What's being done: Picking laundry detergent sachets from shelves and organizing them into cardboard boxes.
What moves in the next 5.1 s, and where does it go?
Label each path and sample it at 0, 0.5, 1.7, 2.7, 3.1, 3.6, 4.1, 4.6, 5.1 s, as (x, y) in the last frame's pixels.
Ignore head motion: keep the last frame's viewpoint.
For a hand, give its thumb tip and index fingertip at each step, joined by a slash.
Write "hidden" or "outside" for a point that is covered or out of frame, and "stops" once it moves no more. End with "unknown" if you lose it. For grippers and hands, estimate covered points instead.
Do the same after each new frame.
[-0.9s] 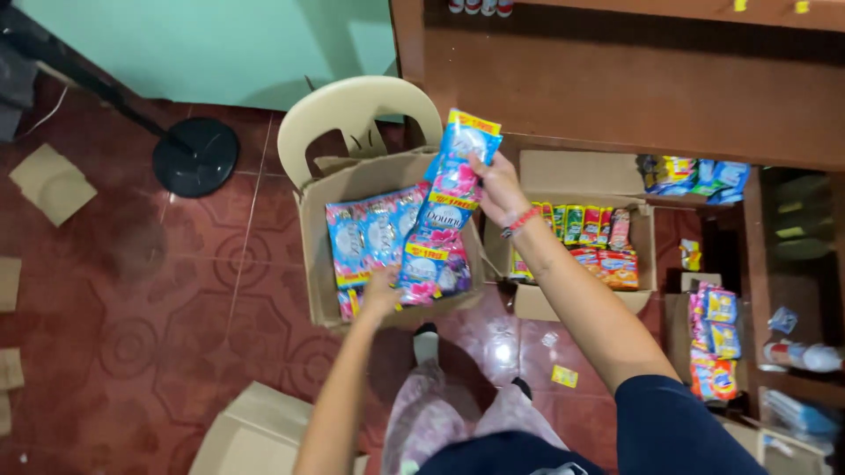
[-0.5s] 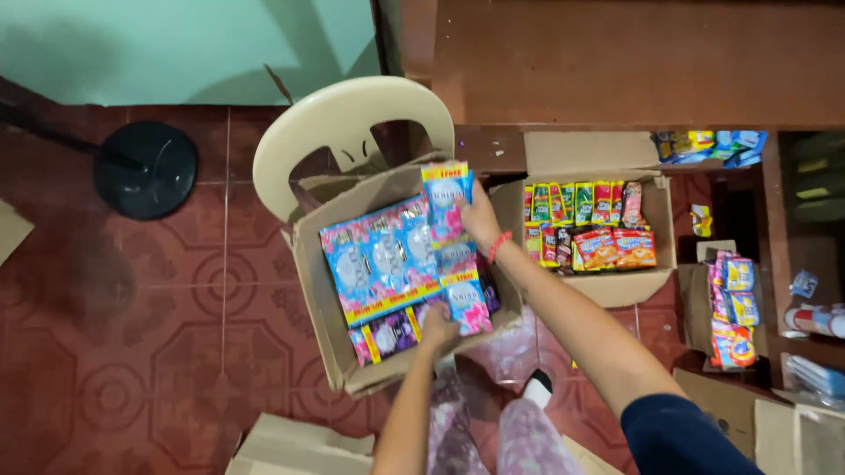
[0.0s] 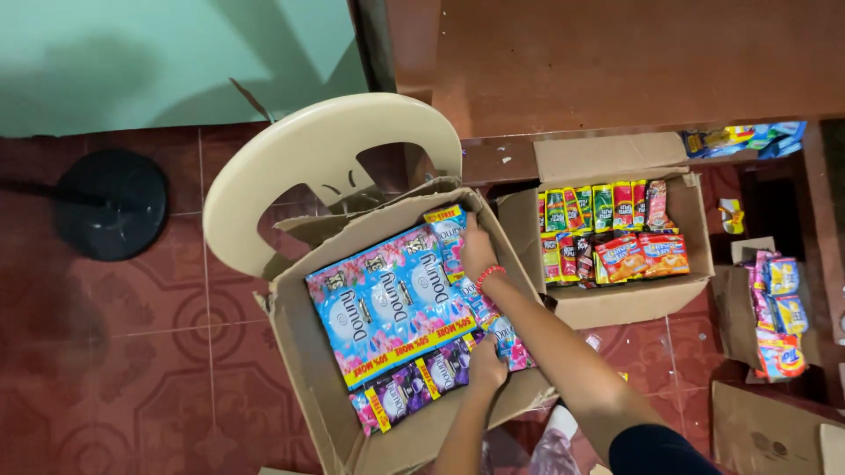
blue Downy sachet strip: (471, 290) (480, 272) (487, 315) stops
left hand: (505, 358)/(496, 346) (514, 335)/(508, 306) (541, 313)/(542, 305) outside outside unknown
right hand: (467, 238)/(470, 212) (452, 256)/(418, 227) (579, 317)/(574, 310) outside outside unknown

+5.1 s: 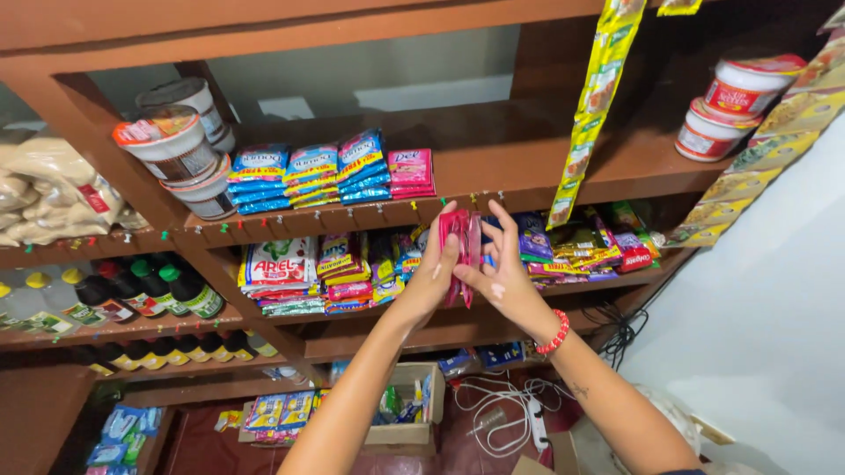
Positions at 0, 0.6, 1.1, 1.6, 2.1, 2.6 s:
pink Del sachet strip: (461, 253) (401, 283) (278, 289) (176, 422) outside outside
left hand: (448, 232)/(450, 203) (329, 223)/(328, 194) (214, 277)/(216, 239) outside/(45, 439) outside outside
right hand: (460, 267)/(491, 206) (459, 266)/(461, 246) (309, 376)/(309, 302) (238, 430)/(214, 412) outside outside

